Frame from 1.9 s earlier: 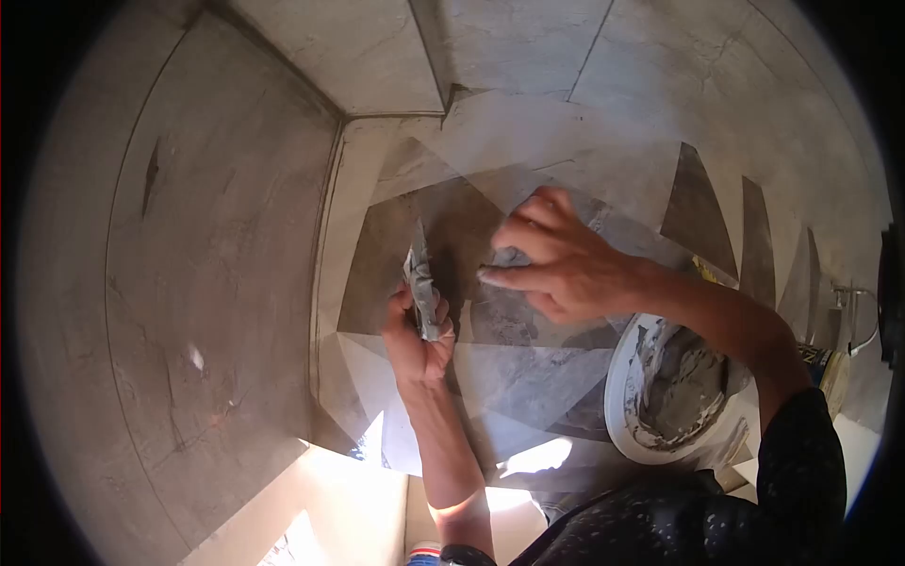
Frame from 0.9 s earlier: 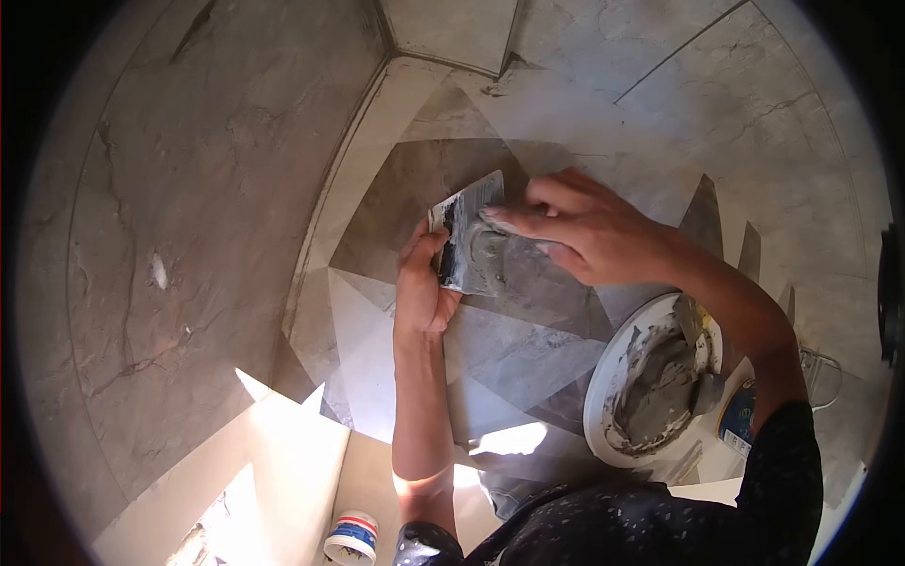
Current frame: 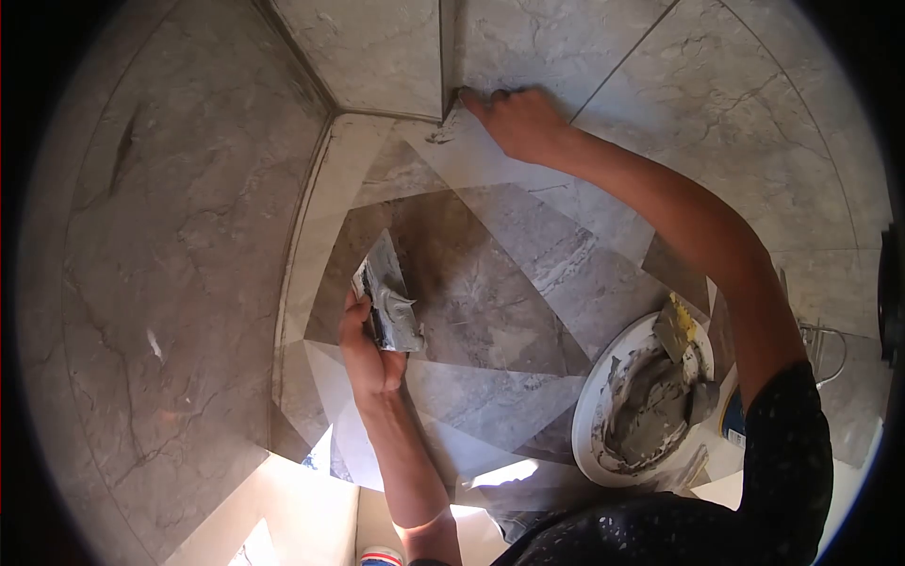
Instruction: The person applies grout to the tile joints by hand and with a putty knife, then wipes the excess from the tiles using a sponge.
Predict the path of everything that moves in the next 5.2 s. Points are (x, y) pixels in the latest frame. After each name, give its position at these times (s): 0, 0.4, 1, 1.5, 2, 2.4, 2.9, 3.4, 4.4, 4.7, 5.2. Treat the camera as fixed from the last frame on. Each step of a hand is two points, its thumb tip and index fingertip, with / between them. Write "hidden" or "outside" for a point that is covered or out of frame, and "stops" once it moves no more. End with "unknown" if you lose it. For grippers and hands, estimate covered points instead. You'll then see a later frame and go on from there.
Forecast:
grout-covered putty knife: (386, 297) (385, 299) (384, 298) (382, 299) (469, 301) (458, 297) (419, 293) (420, 294) (500, 306) (516, 337) (474, 314)
left hand: (362, 296)/(370, 272) (364, 305)/(374, 270) (358, 296)/(366, 282) (356, 297)/(366, 279) (432, 300)/(440, 276) (427, 299)/(440, 283) (393, 291)/(406, 270) (394, 293)/(409, 271) (473, 308)/(484, 288) (493, 332)/(506, 308) (443, 311)/(458, 290)
right hand: (508, 124)/(469, 94) (500, 120)/(470, 93) (590, 149)/(565, 124) (511, 119)/(472, 95) (559, 320)/(514, 275) (544, 319)/(515, 288) (528, 126)/(497, 104) (638, 170)/(610, 141) (676, 270)/(650, 220) (618, 358)/(581, 337) (553, 307)/(522, 297)

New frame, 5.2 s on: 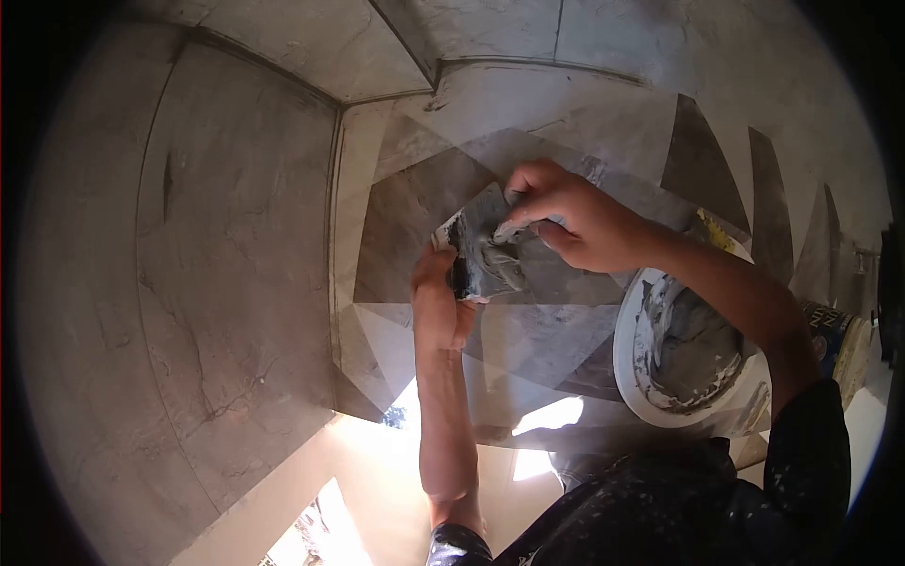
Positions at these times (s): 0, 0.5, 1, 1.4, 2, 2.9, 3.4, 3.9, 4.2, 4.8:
grout-covered putty knife: (479, 246) (385, 256) (384, 257) (418, 231) (391, 268) (302, 380) (290, 378) (371, 288) (396, 285) (345, 319)
left hand: (449, 248)/(462, 228) (369, 261)/(381, 235) (366, 262)/(380, 231) (395, 237)/(405, 225) (365, 266)/(377, 250) (282, 377)/(303, 354) (267, 376)/(290, 354) (351, 280)/(367, 273) (369, 269)/(391, 254) (326, 312)/(341, 298)
right hand: (547, 227)/(510, 221) (449, 89)/(452, 62) (449, 108)/(446, 87) (447, 170)/(415, 139) (454, 243)/(413, 235) (388, 120)/(424, 98) (343, 133)/(376, 108) (463, 315)/(407, 286) (495, 292)/(449, 275) (446, 88)/(451, 66)

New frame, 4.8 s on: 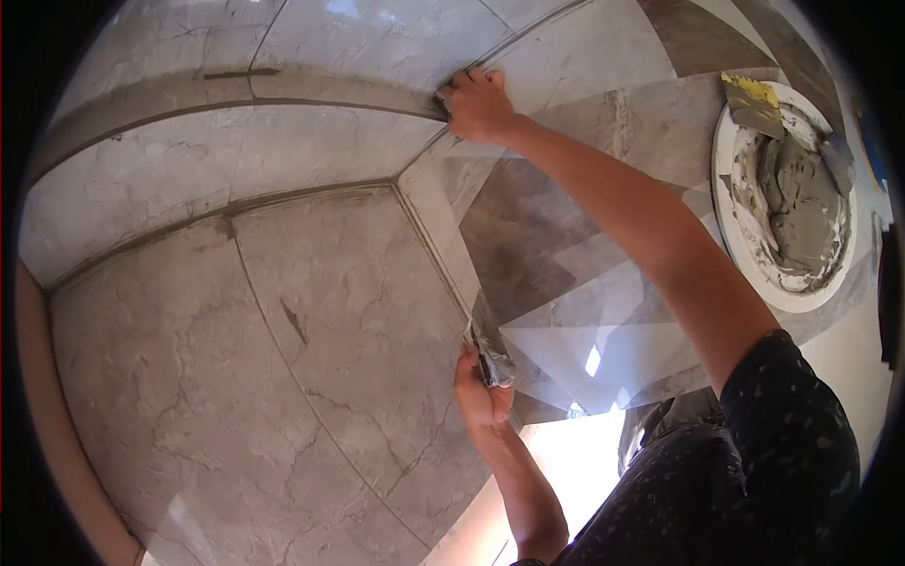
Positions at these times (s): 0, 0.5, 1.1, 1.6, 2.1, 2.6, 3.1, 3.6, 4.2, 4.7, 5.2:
grout-covered putty knife: (489, 347) (488, 352) (511, 342) (577, 349) (484, 275) (475, 273) (470, 278) (468, 279) (490, 250) (496, 241) (473, 256)
left hand: (470, 349)/(478, 332) (471, 353)/(478, 341) (481, 346)/(492, 327) (547, 358)/(555, 336) (476, 290)/(466, 269) (465, 286)/(449, 265) (461, 292)/(444, 267) (458, 292)/(443, 268) (469, 269)/(475, 253) (474, 271)/(471, 239) (457, 264)/(453, 251)
right hand: (454, 119)/(444, 99) (480, 157)/(467, 137) (593, 334)/(532, 345) (664, 356)/(614, 370) unknown

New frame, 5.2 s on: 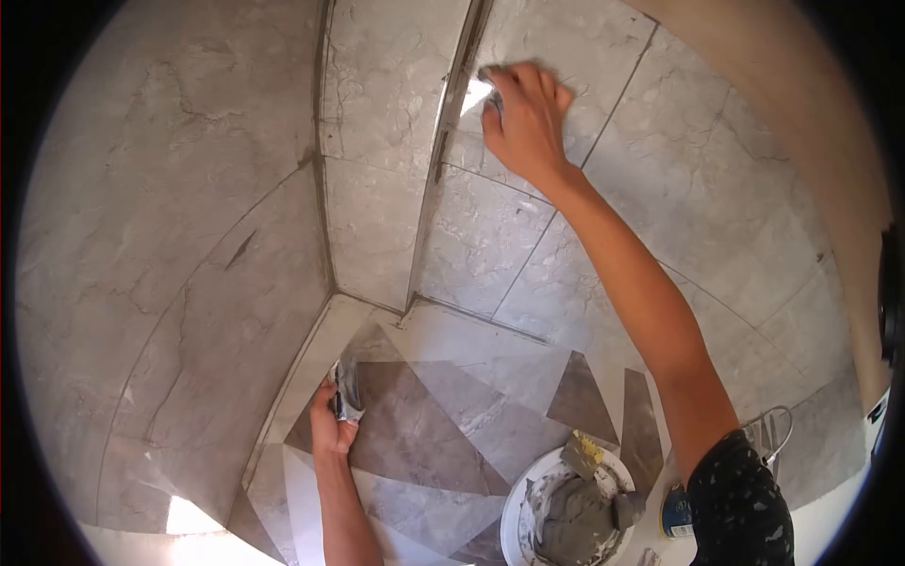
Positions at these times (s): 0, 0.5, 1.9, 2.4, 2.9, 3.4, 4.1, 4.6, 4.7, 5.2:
grout-covered putty knife: (345, 388) (342, 387) (342, 389) (342, 390) (357, 388) (377, 394) stops
left hand: (331, 380)/(339, 371) (326, 382)/(333, 373) (333, 384)/(339, 385) (331, 388)/(341, 375) (344, 384)/(355, 373) (359, 386)/(367, 377) (353, 388)/(362, 377) (359, 389)/(364, 378) (361, 387)/(368, 375) (357, 389)/(358, 376)
right hand: (493, 109)/(487, 76) (477, 126)/(467, 91) (472, 156)/(461, 113) (452, 223)/(436, 196) (426, 381)/(389, 383) (422, 400)/(393, 388) (436, 385)/(402, 383) (432, 383)/(401, 381) (432, 380)/(402, 382) (429, 378)/(401, 375)

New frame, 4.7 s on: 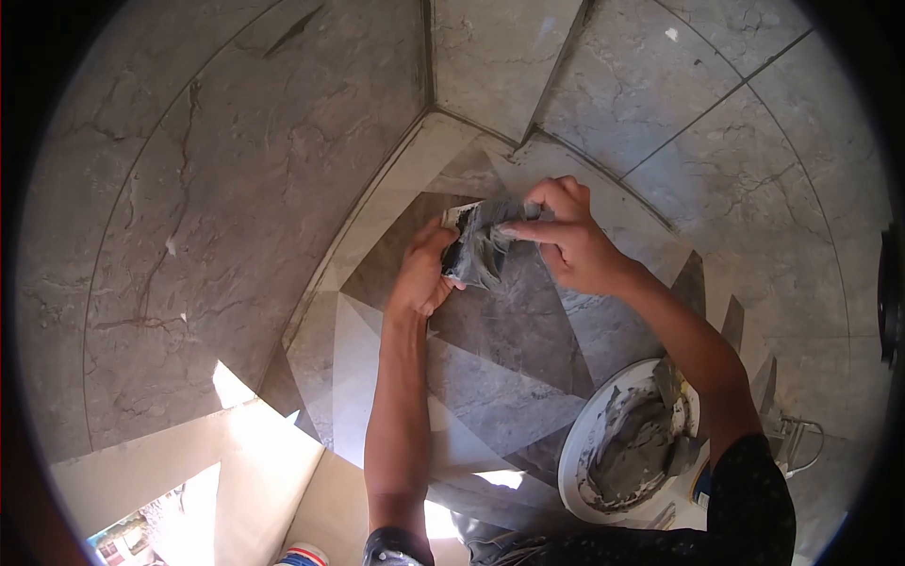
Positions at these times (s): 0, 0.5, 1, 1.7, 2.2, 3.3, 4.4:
grout-covered putty knife: (478, 243) (472, 243) (453, 234) (442, 230) (443, 231) (464, 240) (445, 234)
left hand: (455, 228)/(465, 214) (448, 230)/(450, 213) (438, 224)/(454, 206) (425, 220)/(441, 196) (423, 223)/(438, 196) (436, 229)/(446, 214) (421, 225)/(440, 204)
right hand: (554, 237)/(518, 231) (552, 233)/(518, 220) (545, 225)/(532, 193) (559, 106)/(547, 113) (559, 111)/(551, 115) (530, 237)/(500, 219) (567, 167)/(540, 137)

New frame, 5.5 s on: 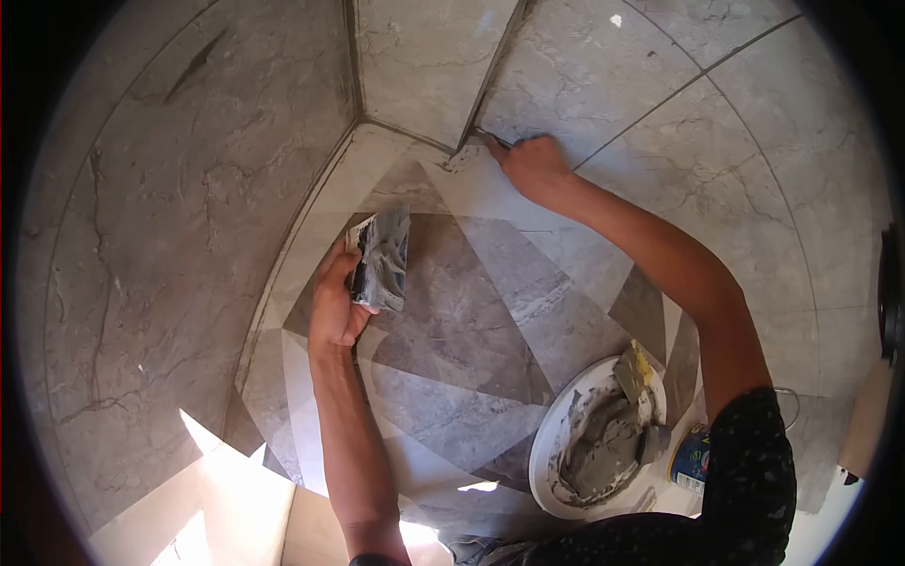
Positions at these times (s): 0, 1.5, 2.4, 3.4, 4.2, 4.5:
right hand: (517, 162)/(492, 134) (475, 163)/(482, 136) (462, 183)/(462, 163) (511, 183)/(485, 150) (500, 161)/(479, 132) (562, 193)/(536, 163)

